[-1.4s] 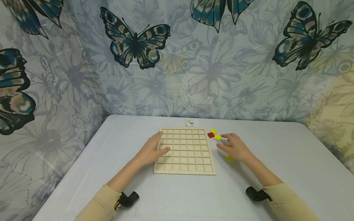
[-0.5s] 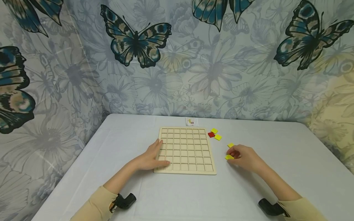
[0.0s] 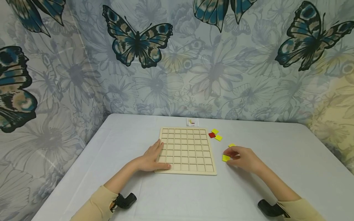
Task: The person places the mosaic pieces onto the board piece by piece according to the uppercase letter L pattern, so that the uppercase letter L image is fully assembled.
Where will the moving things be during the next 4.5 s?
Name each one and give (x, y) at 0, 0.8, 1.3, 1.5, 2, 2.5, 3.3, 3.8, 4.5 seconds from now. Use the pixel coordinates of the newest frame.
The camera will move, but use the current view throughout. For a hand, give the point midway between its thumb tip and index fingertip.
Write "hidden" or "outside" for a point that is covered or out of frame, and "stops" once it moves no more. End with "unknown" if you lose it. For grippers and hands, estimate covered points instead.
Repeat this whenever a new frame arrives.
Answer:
yellow square mosaic tile: (226, 158) (223, 156) (208, 151) (202, 149) (190, 142) (183, 140) (178, 136) stops
right hand: (231, 159) (228, 156) (213, 152) (207, 149) (195, 143) (188, 141) (183, 137) stops

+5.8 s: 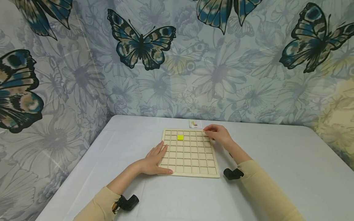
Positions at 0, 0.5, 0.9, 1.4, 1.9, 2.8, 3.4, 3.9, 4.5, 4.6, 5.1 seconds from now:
yellow square mosaic tile: (222, 140) (222, 140) (222, 140) (221, 140) (221, 140) (221, 141) (213, 142) (206, 144) (196, 145) (194, 145) (187, 145)
right hand: (210, 131) (220, 134) (224, 137) (225, 140) (226, 140) (227, 141) (218, 142) (210, 144) (201, 146) (199, 146) (192, 146)

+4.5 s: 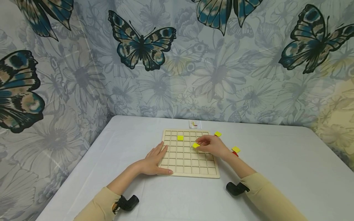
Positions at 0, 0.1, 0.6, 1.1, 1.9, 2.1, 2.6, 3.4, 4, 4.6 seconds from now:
yellow square mosaic tile: (196, 145) (194, 146) (187, 145) (183, 144) (180, 143) stops
right hand: (201, 146) (199, 146) (192, 146) (188, 146) (186, 144) (186, 145) (189, 143) (204, 139) (215, 135) (223, 134)

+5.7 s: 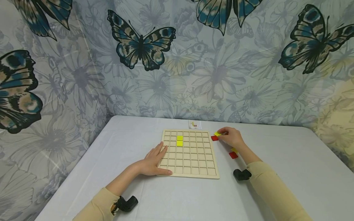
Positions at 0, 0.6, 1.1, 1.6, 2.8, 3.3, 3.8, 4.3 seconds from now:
yellow square mosaic tile: (217, 134) (218, 134) (219, 135) (215, 137) (196, 145) (187, 148) (183, 149) (180, 149)
right hand: (224, 135) (225, 135) (226, 136) (221, 138) (202, 146) (192, 149) (188, 151) (186, 152)

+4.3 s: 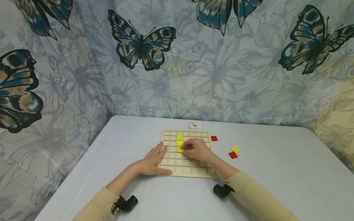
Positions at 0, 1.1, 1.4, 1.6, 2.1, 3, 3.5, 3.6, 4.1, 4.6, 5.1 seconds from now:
right hand: (186, 151) (186, 150) (190, 149) (195, 149) (205, 149) (223, 150) (237, 147) (239, 148) (242, 150) stops

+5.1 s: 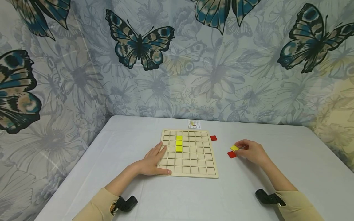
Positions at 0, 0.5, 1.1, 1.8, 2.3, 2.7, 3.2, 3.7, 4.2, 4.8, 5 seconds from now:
yellow square mosaic tile: (235, 148) (234, 147) (222, 148) (208, 150) (197, 152) (188, 155) (181, 156) stops
right hand: (240, 150) (240, 149) (227, 148) (214, 151) (203, 153) (194, 156) (187, 158) (185, 158) (185, 157) (188, 154) (193, 150)

